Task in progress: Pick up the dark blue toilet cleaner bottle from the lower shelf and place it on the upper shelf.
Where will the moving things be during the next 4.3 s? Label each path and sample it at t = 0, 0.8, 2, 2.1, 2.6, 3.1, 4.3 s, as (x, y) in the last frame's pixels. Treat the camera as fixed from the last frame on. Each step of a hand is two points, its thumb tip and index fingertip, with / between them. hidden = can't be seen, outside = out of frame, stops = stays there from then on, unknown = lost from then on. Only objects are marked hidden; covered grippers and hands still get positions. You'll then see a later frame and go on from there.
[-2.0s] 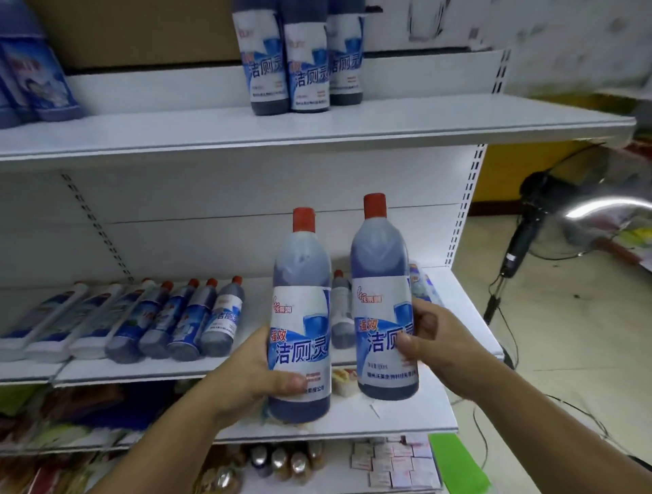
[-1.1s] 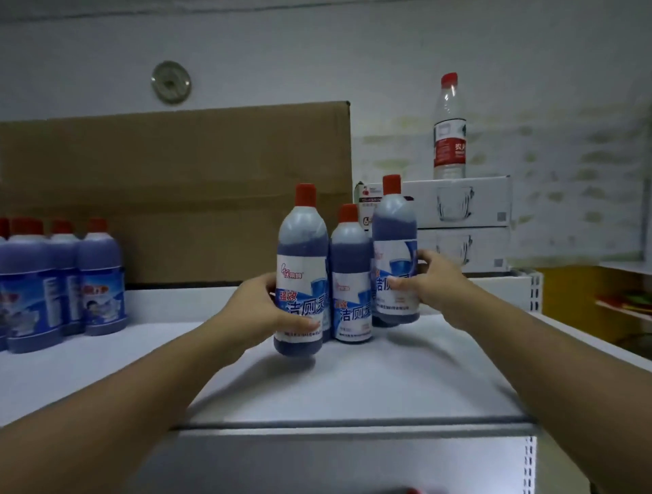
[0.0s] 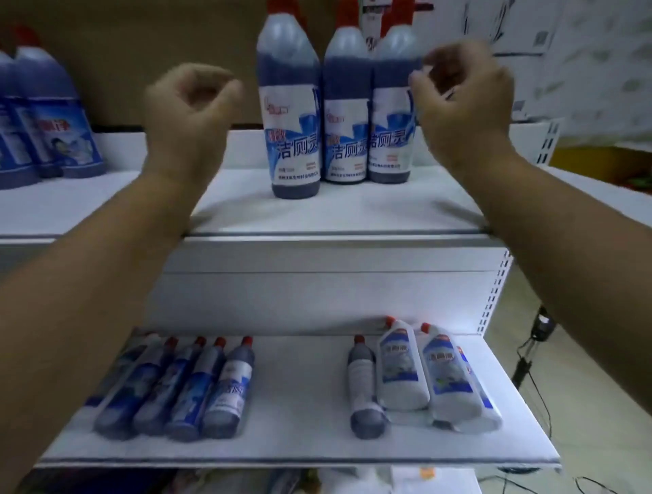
dark blue cleaner bottle with white label: (231, 389) (245, 370) (279, 389) (296, 396) (387, 477) (408, 306) (352, 99)
dark blue cleaner bottle with white label: (364, 387) (364, 387) (346, 382) (363, 386) (473, 438) (581, 340) (410, 100)
left hand: (245, 91)/(243, 87) (248, 393)/(241, 378) (275, 416)/(293, 412) (295, 446)/(311, 422) outside/(403, 477) outside/(430, 341) (372, 158)/(342, 158)
right hand: (415, 69)/(424, 66) (313, 445)/(311, 410) (338, 418)/(339, 409) (358, 430)/(356, 416) outside/(449, 469) outside/(527, 399) (396, 165)/(415, 133)

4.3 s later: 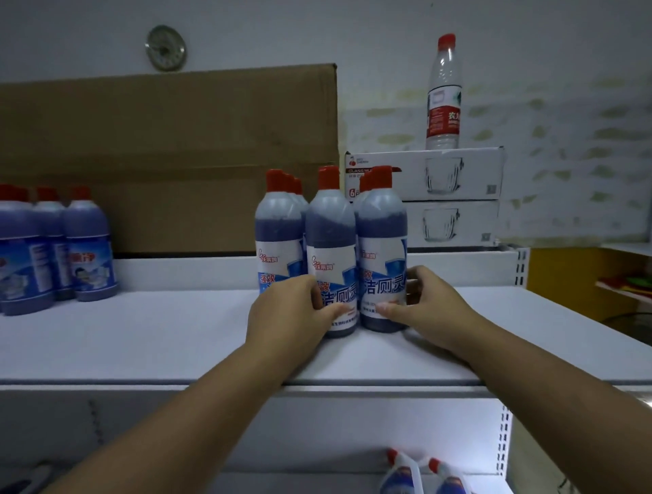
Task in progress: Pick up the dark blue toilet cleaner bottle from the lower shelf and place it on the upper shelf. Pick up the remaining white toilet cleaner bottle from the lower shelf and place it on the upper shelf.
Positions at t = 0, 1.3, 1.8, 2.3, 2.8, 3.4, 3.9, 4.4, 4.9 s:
dark blue cleaner bottle with white label: (331, 253) (331, 298) (331, 298) (331, 298) hidden hidden hidden hidden hidden
dark blue cleaner bottle with white label: (382, 250) (378, 303) (378, 303) (378, 303) hidden hidden hidden hidden hidden
white angled-neck toilet cleaner bottle: (401, 476) outside outside outside outside hidden outside outside outside
white angled-neck toilet cleaner bottle: (448, 481) outside outside outside outside outside outside outside outside
left hand: (350, 301)/(324, 301) outside outside outside outside unknown
right hand: (374, 304)/(391, 272) outside outside outside outside outside outside outside outside

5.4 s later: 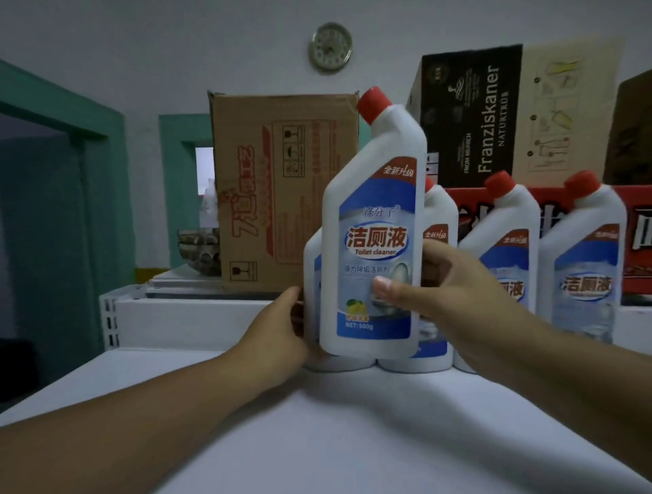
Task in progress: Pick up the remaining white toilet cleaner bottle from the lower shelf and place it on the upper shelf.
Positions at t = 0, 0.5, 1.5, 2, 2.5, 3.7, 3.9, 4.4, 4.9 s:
white angled-neck toilet cleaner bottle: (374, 229) (357, 289) (350, 289) (390, 297) stops
left hand: (337, 348)/(328, 296) (311, 355)/(321, 311) (315, 384)/(298, 322) unknown
right hand: (376, 287)/(377, 249) (352, 365)/(360, 326) (382, 384)/(394, 370) unknown

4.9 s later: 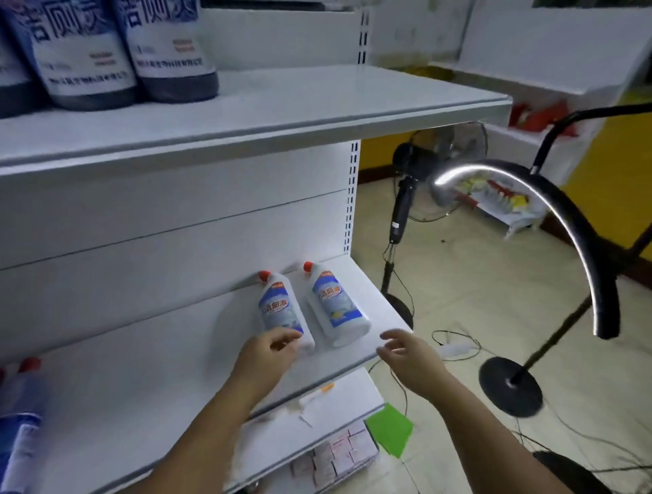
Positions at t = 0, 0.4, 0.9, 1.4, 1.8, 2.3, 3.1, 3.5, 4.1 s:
white angled-neck toilet cleaner bottle: (282, 311) (282, 315) (262, 349) hidden hidden hidden hidden hidden hidden
white angled-neck toilet cleaner bottle: (336, 304) (332, 301) (317, 330) outside hidden hidden hidden hidden hidden
left hand: (295, 342)/(302, 338) (294, 321)/(273, 331) (289, 360)/(265, 355) unknown
right hand: (377, 347)/(378, 337) (338, 301)/(347, 306) (320, 342)/(325, 334) outside unknown

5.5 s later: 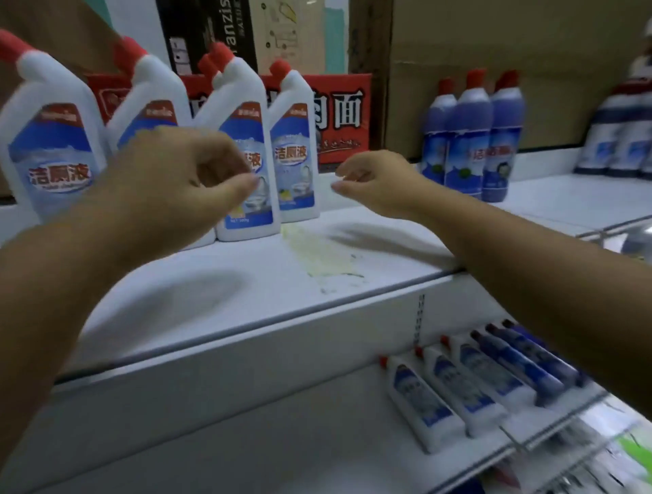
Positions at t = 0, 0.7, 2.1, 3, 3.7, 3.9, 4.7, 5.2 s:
white angled-neck toilet cleaner bottle: (420, 402) (420, 402) (439, 427) (628, 350) (300, 113) (168, 112) (175, 155) (75, 130)
white angled-neck toilet cleaner bottle: (461, 390) (461, 390) (478, 416) outside (448, 109) (341, 95) (302, 152) (308, 143)
left hand: (270, 178)/(262, 179) (429, 454)/(424, 425) (456, 452)/(430, 441) (627, 447)/(582, 357) (355, 212)/(307, 136) (220, 188)/(181, 123) (217, 212)/(186, 161) (124, 195)/(83, 139)
right hand: (328, 184)/(333, 176) (495, 432)/(490, 416) (474, 429)/(488, 429) outside (502, 192)/(447, 137) (359, 152)/(356, 109) (303, 177)/(306, 154) (199, 198)/(185, 135)

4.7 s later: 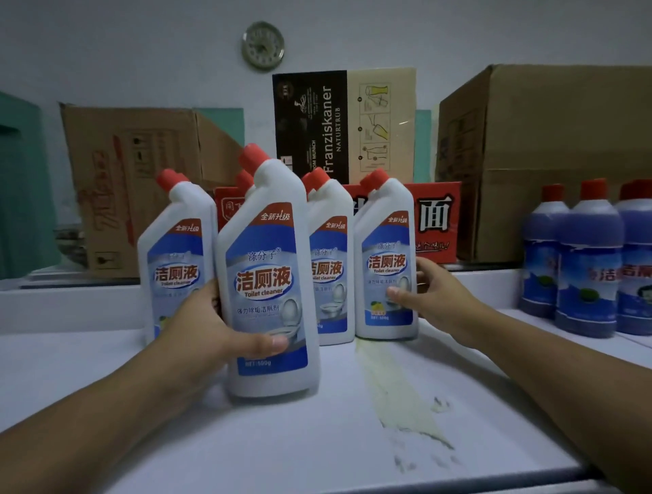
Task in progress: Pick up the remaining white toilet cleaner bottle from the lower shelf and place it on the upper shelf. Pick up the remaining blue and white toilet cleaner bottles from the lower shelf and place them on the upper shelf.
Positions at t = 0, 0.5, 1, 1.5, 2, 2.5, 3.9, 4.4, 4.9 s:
white angled-neck toilet cleaner bottle: (267, 277) (197, 249) (161, 280) (178, 271) (184, 270) (219, 382) hidden hidden hidden
left hand: (292, 353)/(275, 280) (217, 316)/(200, 258) (174, 338)/(141, 280) (177, 324)/(154, 283) (179, 314)/(142, 270) outside outside outside outside
right hand: (385, 287)/(390, 261) (281, 318)/(279, 254) (189, 397)/(198, 335) (187, 405)/(204, 353) (194, 401)/(207, 355) outside outside outside outside

